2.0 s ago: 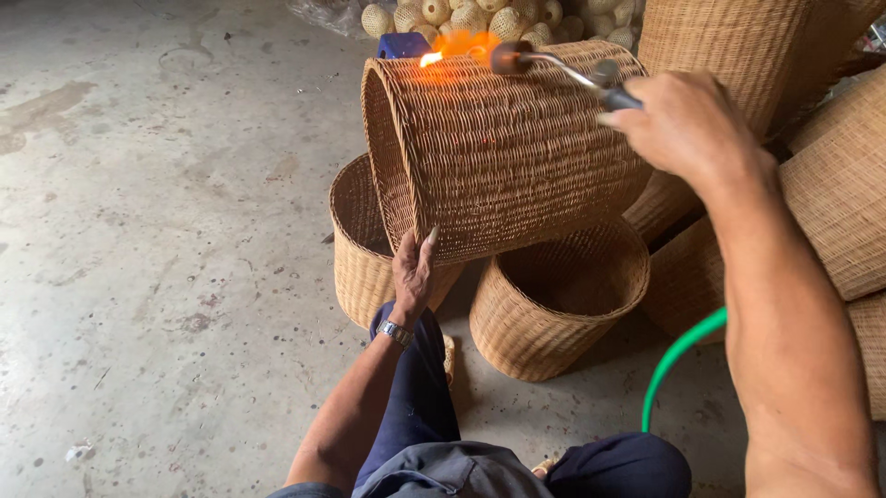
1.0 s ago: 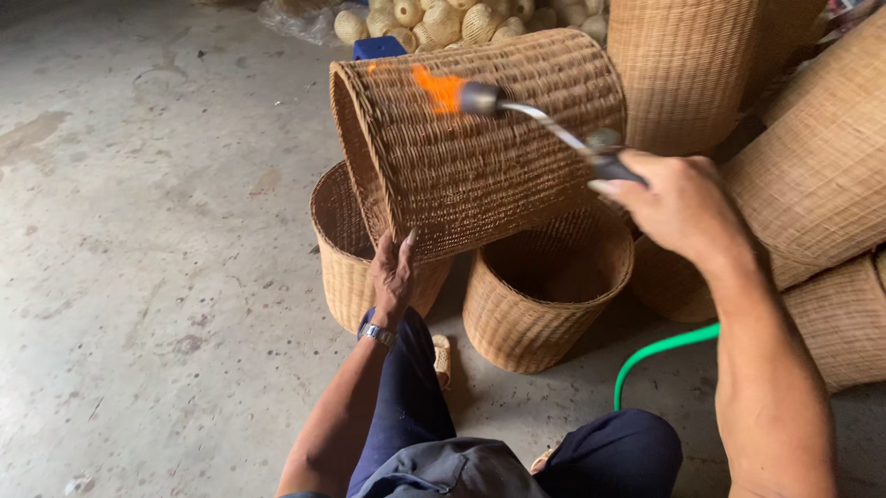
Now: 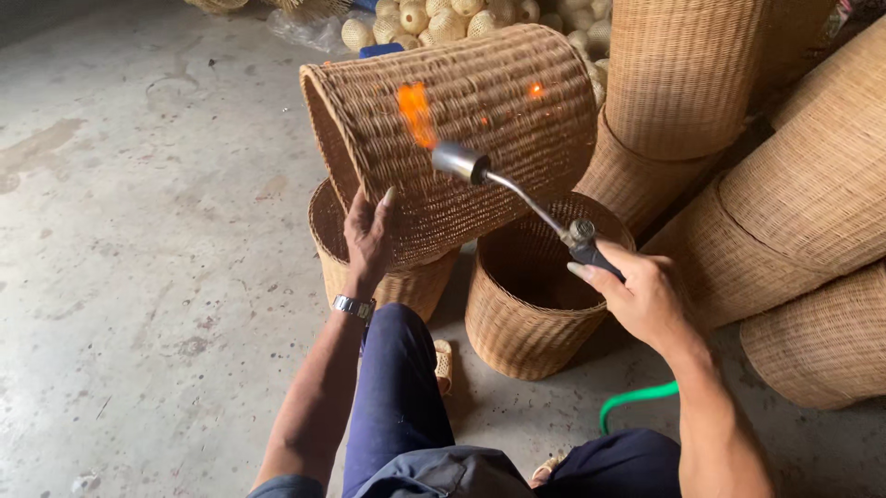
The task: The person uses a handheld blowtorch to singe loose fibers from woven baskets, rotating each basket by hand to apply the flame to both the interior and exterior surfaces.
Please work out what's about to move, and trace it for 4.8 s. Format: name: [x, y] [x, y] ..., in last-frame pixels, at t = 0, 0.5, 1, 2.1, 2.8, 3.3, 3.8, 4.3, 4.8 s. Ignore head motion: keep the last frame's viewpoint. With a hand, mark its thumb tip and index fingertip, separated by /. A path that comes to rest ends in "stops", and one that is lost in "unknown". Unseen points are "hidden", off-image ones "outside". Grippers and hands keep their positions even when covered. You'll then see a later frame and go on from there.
cylindrical woven wicker basket: [450, 141] [459, 138] [457, 133] [454, 144] [458, 141] [455, 141] [446, 131] [436, 116] [426, 122]
gas blowtorch with green hose: [540, 212] [512, 195] [515, 209] [632, 158] [661, 93] [589, 150] [563, 173] [479, 210] [641, 182]
left hand: [390, 196]/[382, 173] [406, 239]/[389, 210] [408, 241]/[390, 208] [406, 249]/[392, 214] [408, 253]/[394, 219] [409, 252]/[397, 223] [391, 198]/[395, 194] [396, 217]/[400, 206] [375, 92]/[373, 119]
right hand: [587, 260]/[591, 243] [551, 249]/[562, 233] [554, 268]/[561, 254] [648, 210]/[656, 212] [675, 141]/[687, 157] [636, 193]/[650, 203] [586, 236]/[589, 228] [526, 249]/[529, 233] [639, 259]/[644, 242]

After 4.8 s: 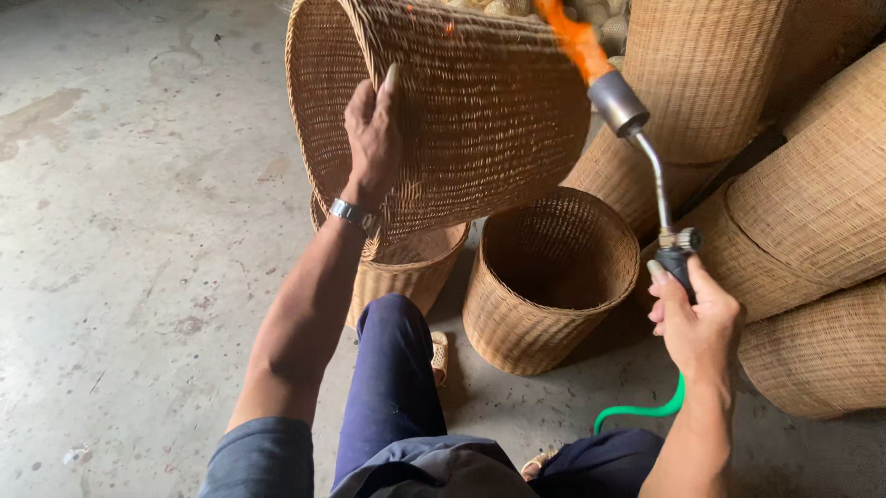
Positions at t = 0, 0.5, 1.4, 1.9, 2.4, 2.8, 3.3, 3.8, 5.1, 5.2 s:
cylindrical woven wicker basket: [440, 113] [553, 143] [568, 179] [561, 174] [543, 165] [523, 177] [522, 186] [523, 190] [515, 182] [514, 177]
gas blowtorch with green hose: [660, 191] [809, 266] [612, 240] [622, 203] [681, 214] [671, 128] [722, 83] [769, 84] [750, 128] [745, 131]
left hand: [390, 79]/[386, 107] [442, 68]/[444, 94] [467, 218]/[468, 210] [446, 198]/[449, 192] [431, 147]/[436, 148] [405, 192]/[408, 186] [399, 213]/[402, 208] [399, 218]/[399, 221] [396, 202]/[398, 201] [395, 193]/[396, 196]
right hand: [652, 270]/[659, 253] [767, 346]/[767, 336] [633, 316]/[645, 292] [664, 274]/[680, 262] [702, 287]/[715, 271] [718, 180]/[729, 182] [766, 117]/[784, 132] [809, 125]/[817, 135] [825, 170]/[819, 167] [823, 177]/[812, 173]

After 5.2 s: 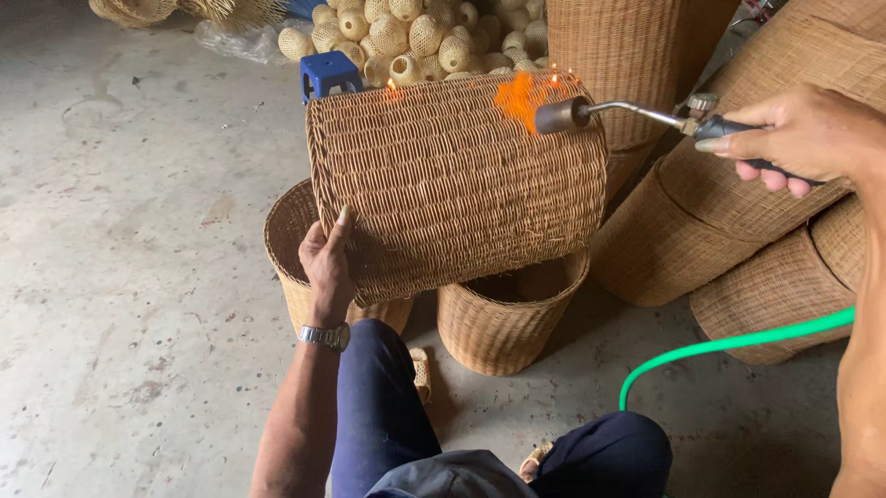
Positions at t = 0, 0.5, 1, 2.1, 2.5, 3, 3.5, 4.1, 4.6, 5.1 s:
cylindrical woven wicker basket: [457, 184] [453, 174] [464, 185] [480, 201] [477, 199] [478, 196] [479, 173] [495, 179] [493, 181] [489, 187]
gas blowtorch with green hose: [653, 115] [661, 127] [607, 150] [695, 92] [660, 79] [542, 71] [587, 121] [641, 144] [611, 154] [562, 155]
left hand: [343, 216]/[345, 218] [346, 195]/[348, 195] [364, 216]/[366, 216] [391, 267]/[392, 264] [393, 268]/[393, 260] [406, 251]/[407, 252] [397, 194]/[393, 194] [400, 178]/[389, 207] [402, 166]/[389, 155] [409, 204]/[409, 199]
right hand: [724, 147]/[716, 145] [709, 167]/[712, 173] [674, 185]/[671, 190] [737, 119]/[731, 120] [706, 98]/[706, 108] [602, 98]/[607, 101] [646, 157]/[648, 157] [680, 201]/[686, 202] [674, 213]/[670, 195] [625, 199]/[634, 204]

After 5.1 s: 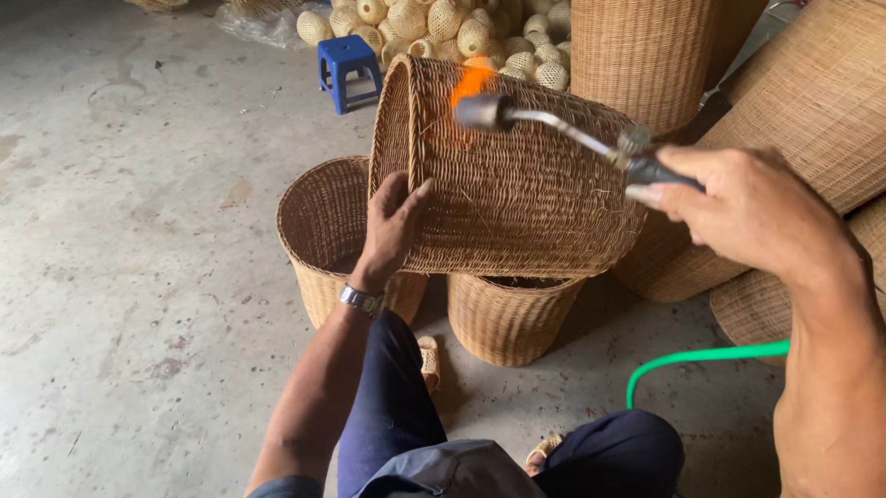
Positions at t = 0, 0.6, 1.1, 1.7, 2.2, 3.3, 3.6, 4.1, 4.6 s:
cylindrical woven wicker basket: [507, 172] [512, 173] [492, 166] [460, 160] [458, 162] [457, 146] [464, 145] [456, 142] [453, 146]
gas blowtorch with green hose: [584, 138] [648, 133] [693, 130] [647, 81] [675, 50] [556, 131] [650, 107] [594, 152] [619, 182]
left hand: [425, 186]/[425, 181] [417, 191]/[414, 217] [358, 172]/[369, 191] [325, 192]/[336, 217] [330, 210]/[341, 233] [344, 162]/[356, 189] [345, 140]/[356, 172] [325, 134]/[333, 159] [346, 180]/[332, 165]
right hand: [649, 186]/[658, 192] [700, 171]/[691, 172] [733, 173]/[726, 179] [702, 117]/[712, 130] [729, 75]/[733, 80] [626, 168]/[623, 166] [667, 164]/[674, 178] [648, 203]/[645, 199] [645, 252]/[638, 242]

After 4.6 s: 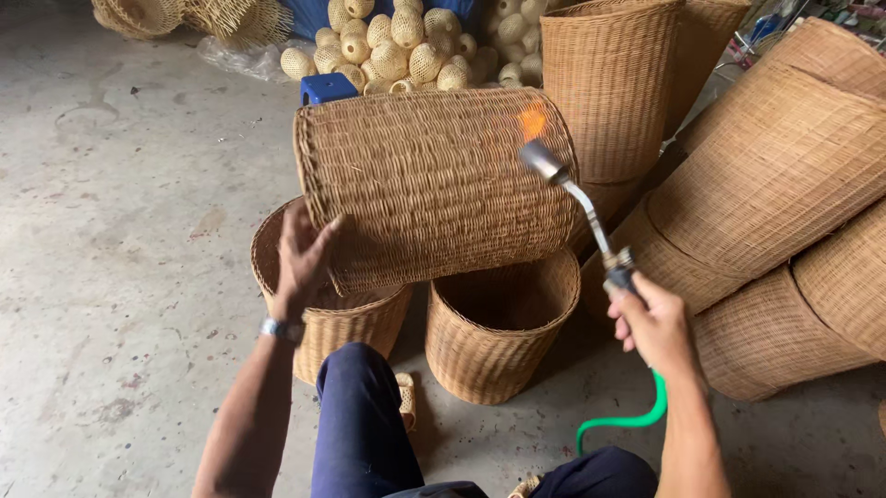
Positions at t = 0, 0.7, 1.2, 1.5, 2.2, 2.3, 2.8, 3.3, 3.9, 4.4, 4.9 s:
cylindrical woven wicker basket: [436, 185] [448, 187] [468, 188] [474, 189] [465, 189] [466, 189] [474, 192] [449, 174] stops
gas blowtorch with green hose: [592, 221] [572, 245] [555, 232] [560, 208] [487, 216] [487, 209] [533, 115] [582, 175] [502, 185] [498, 171] [520, 208]
left hand: [331, 217]/[317, 202] [337, 219]/[336, 247] [356, 217]/[357, 247] [376, 182]/[375, 222] [385, 223]/[383, 247] [385, 223]/[383, 247] [386, 231]/[391, 244] [376, 223]/[376, 218] [384, 238]/[386, 225] stops
right hand: [619, 288]/[613, 279] [606, 308]/[601, 301] [599, 288]/[596, 276] [587, 275]/[589, 259] [537, 264]/[545, 254] [537, 257]/[549, 252] [565, 157]/[585, 171] [595, 228]/[605, 235] [541, 232]/[557, 236] [528, 224]/[546, 225] [552, 260]/[565, 257]

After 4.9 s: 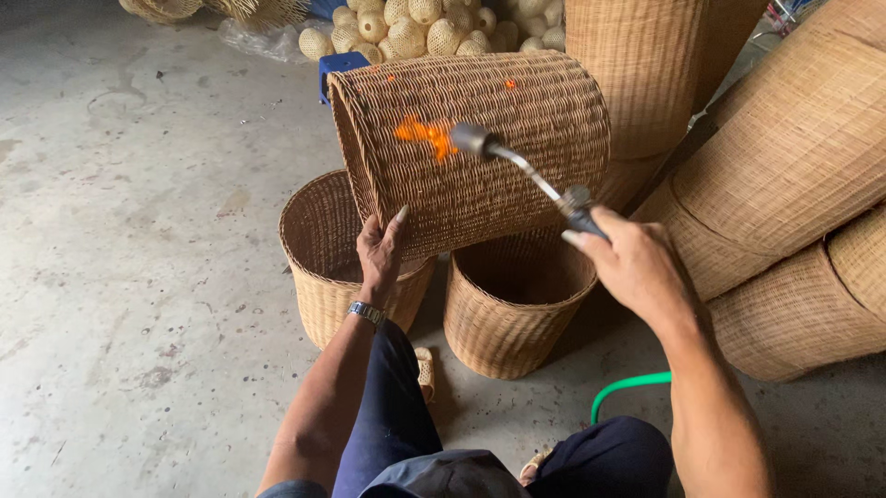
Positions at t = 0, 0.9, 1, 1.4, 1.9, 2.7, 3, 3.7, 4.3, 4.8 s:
cylindrical woven wicker basket: [471, 154] [469, 155] [470, 158] [466, 154] [446, 143] [454, 147] [447, 145] [454, 149] stops
gas blowtorch with green hose: [540, 181] [599, 87] [634, 77] [663, 108] [645, 130] [643, 130] [622, 129] [546, 116] [515, 116] [473, 152]
left hand: [400, 215]/[402, 208] [399, 220]/[399, 214] [398, 221]/[399, 214] [396, 218]/[396, 213] [374, 160]/[369, 186] [377, 197]/[385, 218] [390, 217]/[386, 212] [401, 234]/[401, 222] stops
right hand: [572, 234]/[585, 231] [637, 125]/[643, 131] [657, 110]/[668, 121] [683, 151]/[688, 150] [670, 180]/[668, 185] [654, 182]/[660, 193] [650, 178]/[652, 186] [581, 163]/[594, 173] [546, 158]/[566, 161] [533, 188]/[546, 192]

